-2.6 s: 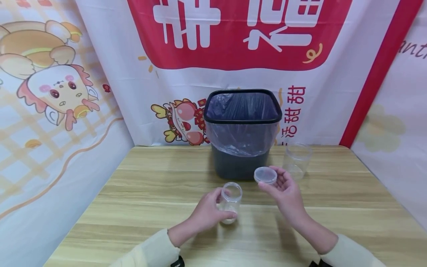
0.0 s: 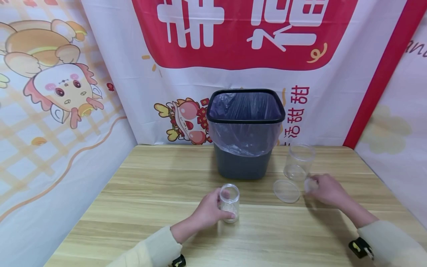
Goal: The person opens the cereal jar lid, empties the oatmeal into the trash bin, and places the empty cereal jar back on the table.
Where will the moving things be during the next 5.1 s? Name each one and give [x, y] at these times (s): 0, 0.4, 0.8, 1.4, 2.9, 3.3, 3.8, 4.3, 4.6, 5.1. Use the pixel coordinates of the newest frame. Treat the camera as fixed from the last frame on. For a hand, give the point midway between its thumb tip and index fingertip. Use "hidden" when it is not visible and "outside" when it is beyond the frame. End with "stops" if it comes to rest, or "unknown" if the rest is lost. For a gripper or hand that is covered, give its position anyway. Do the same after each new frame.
small translucent jar lid: [310, 185] [310, 187] [309, 190] [309, 191] stops
left hand: [229, 204] [229, 203] [229, 203] [229, 203] [227, 195] [227, 192] [228, 194] stops
right hand: [304, 186] [306, 189] [305, 195] [304, 193] [277, 193] [271, 191] [256, 194] [245, 197] [239, 201] [235, 203]

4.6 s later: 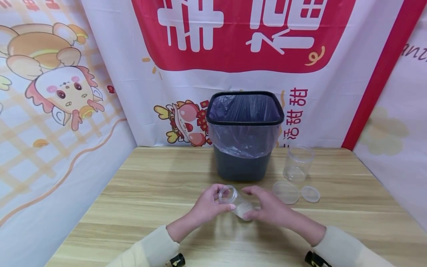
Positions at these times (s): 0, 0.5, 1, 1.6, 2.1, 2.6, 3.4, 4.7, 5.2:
small clear plastic jar: [237, 203] [236, 202] [236, 201] [236, 201] [237, 201] [237, 201] [246, 196] [286, 125] [282, 90]
left hand: [228, 197] [228, 198] [227, 198] [224, 189] [217, 157] [220, 130] [220, 122] stops
right hand: [239, 202] [235, 204] [234, 205] [234, 205] [235, 206] [235, 206] [243, 200] [280, 134] [279, 95]

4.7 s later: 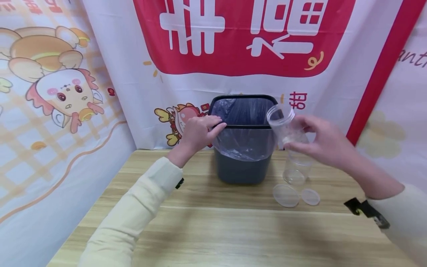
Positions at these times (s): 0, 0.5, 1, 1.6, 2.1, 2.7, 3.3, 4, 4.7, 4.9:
small clear plastic jar: [288, 128] [283, 93] [268, 93] [261, 100] [257, 101] [256, 104] [255, 105] [256, 104] [253, 101] [255, 98]
right hand: [282, 137] [280, 98] [269, 93] [261, 97] [260, 99] [258, 99] [256, 101] [251, 105] [251, 102] [252, 99]

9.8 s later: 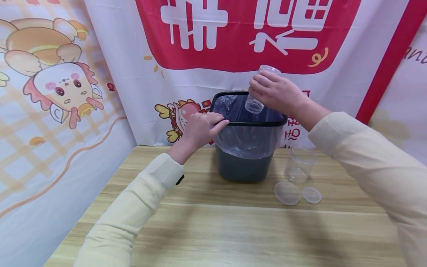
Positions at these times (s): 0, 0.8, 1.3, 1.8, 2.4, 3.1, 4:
small clear plastic jar: [262, 89] [274, 89] [279, 90] [290, 95] [298, 102] [303, 124] [299, 153]
right hand: [259, 91] [277, 88] [283, 95] [290, 101] [296, 110] [299, 127] [293, 154]

